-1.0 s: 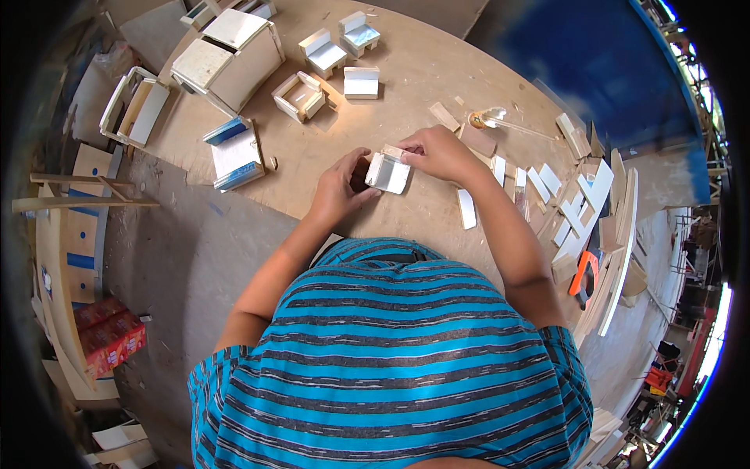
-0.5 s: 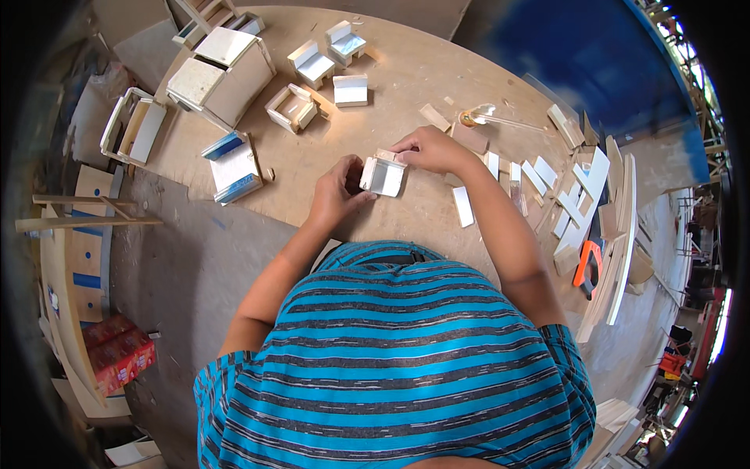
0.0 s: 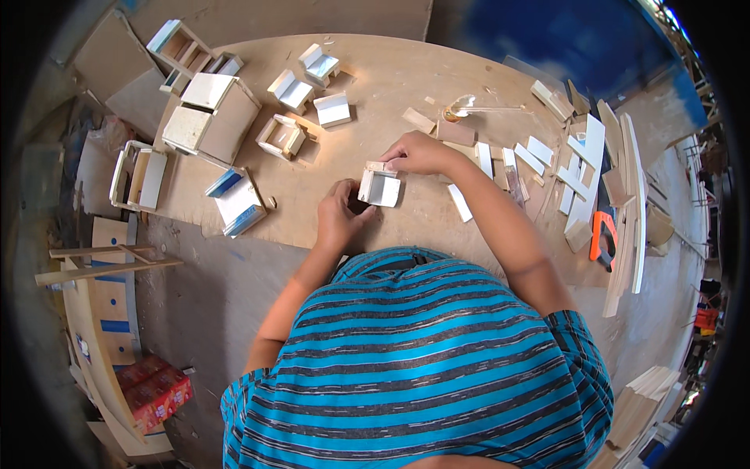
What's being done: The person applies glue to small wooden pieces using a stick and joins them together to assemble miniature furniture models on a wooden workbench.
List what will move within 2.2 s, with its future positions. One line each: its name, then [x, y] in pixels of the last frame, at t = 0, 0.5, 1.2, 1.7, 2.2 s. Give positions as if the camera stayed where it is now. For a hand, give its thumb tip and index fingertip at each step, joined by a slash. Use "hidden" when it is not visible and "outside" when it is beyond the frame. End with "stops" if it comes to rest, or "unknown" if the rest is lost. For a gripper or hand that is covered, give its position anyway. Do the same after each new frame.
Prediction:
white rectangular wooden block: [381, 168] [396, 153] [403, 147] stops
small white square wooden panel: [366, 185] [365, 186] [345, 178] stops
left hand: [372, 208]/[359, 187] [372, 203]/[357, 174] [344, 185]/[339, 165] [344, 188]/[336, 162] [345, 188]/[338, 158]
right hand: [391, 169]/[382, 161] [402, 157]/[401, 146] [480, 117]/[481, 106] [486, 105]/[484, 106] [496, 108]/[495, 109]

